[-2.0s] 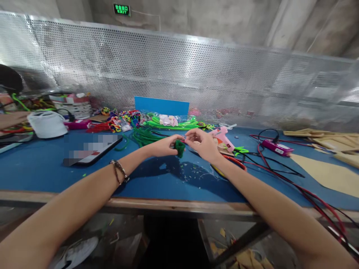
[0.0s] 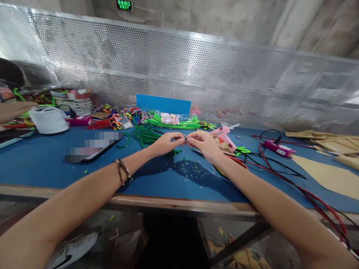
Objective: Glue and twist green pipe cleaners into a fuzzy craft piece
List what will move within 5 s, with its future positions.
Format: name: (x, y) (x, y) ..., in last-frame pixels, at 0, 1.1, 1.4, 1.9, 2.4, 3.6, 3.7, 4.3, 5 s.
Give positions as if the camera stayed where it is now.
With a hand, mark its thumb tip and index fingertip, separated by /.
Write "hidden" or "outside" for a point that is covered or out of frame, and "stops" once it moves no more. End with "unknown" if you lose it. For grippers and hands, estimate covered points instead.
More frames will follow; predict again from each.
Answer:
dark green fuzzy pipe cleaner craft piece: (174, 152) (174, 152) (174, 152) (174, 152) (174, 152) (177, 143) (177, 144) (177, 148) (176, 139)
left hand: (184, 141)/(183, 146) (186, 139)/(185, 143) (185, 140)/(184, 143) (186, 140)/(184, 141) (186, 144)/(185, 145) (177, 147)/(178, 141) (176, 149)/(181, 141) (178, 154)/(183, 148) (180, 143)/(181, 141)
right hand: (187, 140)/(186, 140) (187, 138)/(189, 140) (189, 140)/(188, 143) (187, 139)/(188, 138) (190, 143)/(189, 144) (188, 144)/(186, 144) (188, 144)/(186, 144) (186, 146)/(179, 148) (185, 160)/(184, 162)

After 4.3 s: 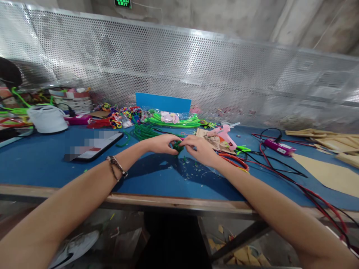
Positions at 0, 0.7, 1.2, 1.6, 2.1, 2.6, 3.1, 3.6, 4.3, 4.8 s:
dark green fuzzy pipe cleaner craft piece: (177, 146) (176, 138) (177, 141) (181, 145) (183, 150) (182, 150) (181, 149) (181, 140) (179, 137) (178, 133)
left hand: (178, 153)/(183, 147) (181, 142)/(181, 140) (182, 145)/(182, 142) (185, 149)/(187, 144) (186, 158)/(189, 152) (184, 157)/(189, 149) (184, 158)/(187, 152) (185, 148)/(185, 138) (182, 144)/(186, 134) (183, 138)/(184, 130)
right hand: (186, 145)/(180, 147) (186, 159)/(184, 161) (197, 165)/(195, 167) (194, 154)/(193, 156) (185, 148)/(187, 147) (187, 145)/(185, 149) (186, 150)/(184, 154) (182, 157)/(181, 159) (199, 135)/(196, 136) (184, 154)/(182, 156)

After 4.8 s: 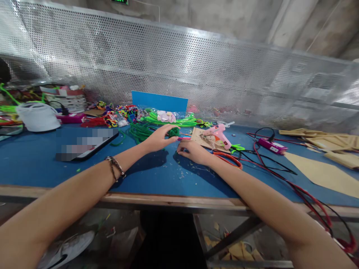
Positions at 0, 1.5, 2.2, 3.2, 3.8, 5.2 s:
dark green fuzzy pipe cleaner craft piece: (173, 132) (174, 157) (174, 157) (177, 150) (178, 146) (179, 157)
left hand: (178, 137)/(180, 129) (182, 143)/(180, 150) (177, 142)/(179, 144) (178, 160)/(184, 152) (180, 154)/(180, 146) (181, 143)/(181, 147)
right hand: (180, 153)/(178, 155) (184, 142)/(181, 143) (191, 152)/(184, 153) (182, 149)/(181, 149) (185, 161)/(187, 160) (183, 140)/(183, 140)

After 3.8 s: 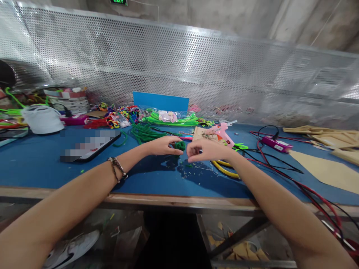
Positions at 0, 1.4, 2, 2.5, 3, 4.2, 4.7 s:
dark green fuzzy pipe cleaner craft piece: (180, 146) (182, 157) stops
left hand: (183, 154)/(183, 146) (183, 142)/(183, 147) (182, 144)/(181, 149) (184, 140)/(182, 145) stops
right hand: (187, 161)/(189, 160) (185, 140)/(185, 140) (187, 141)/(185, 144) (186, 136)/(187, 136) (188, 138)/(186, 141) (187, 140)/(184, 143) (186, 138)/(186, 138)

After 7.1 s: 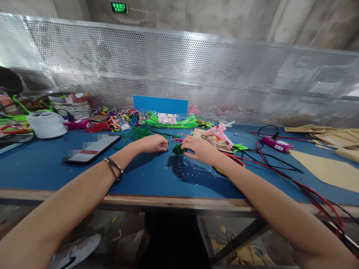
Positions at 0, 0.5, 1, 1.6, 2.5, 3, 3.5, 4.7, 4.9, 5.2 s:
dark green fuzzy pipe cleaner craft piece: (178, 149) (178, 152) (178, 151) (176, 150) (167, 128) (175, 137) (173, 149) (172, 146) (168, 135) (168, 134)
left hand: (166, 151)/(163, 152) (179, 146)/(178, 147) (173, 148)/(176, 152) (173, 156)/(176, 150) (167, 134)/(164, 137) (176, 144)/(175, 145) (179, 147)/(183, 139) (178, 154)/(178, 151) (174, 141)/(173, 137) (175, 140)/(174, 134)
right hand: (183, 153)/(181, 153) (178, 155)/(180, 148) (178, 154)/(178, 145) (179, 153)/(176, 151) (152, 158)/(149, 162) (175, 129)/(175, 130) (175, 139)/(171, 141) (178, 145)/(175, 147) (176, 154)/(177, 151) (176, 151)/(174, 140)

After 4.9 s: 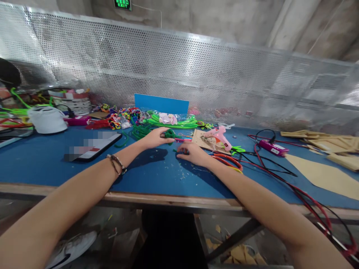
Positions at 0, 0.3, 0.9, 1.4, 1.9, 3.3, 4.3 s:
dark green fuzzy pipe cleaner craft piece: (169, 134) (170, 133) (172, 141) (175, 155) stops
left hand: (175, 141)/(174, 137) (176, 140)/(175, 134) (175, 150)/(172, 145) (182, 147)/(182, 145) (182, 140)/(180, 145) (172, 127)/(170, 131) (177, 134)/(175, 137)
right hand: (177, 153)/(177, 150) (176, 151)/(175, 140) (178, 141)/(175, 143) (185, 136)/(186, 139) (186, 141)/(184, 140) (176, 147)/(174, 155) (178, 131)/(180, 132)

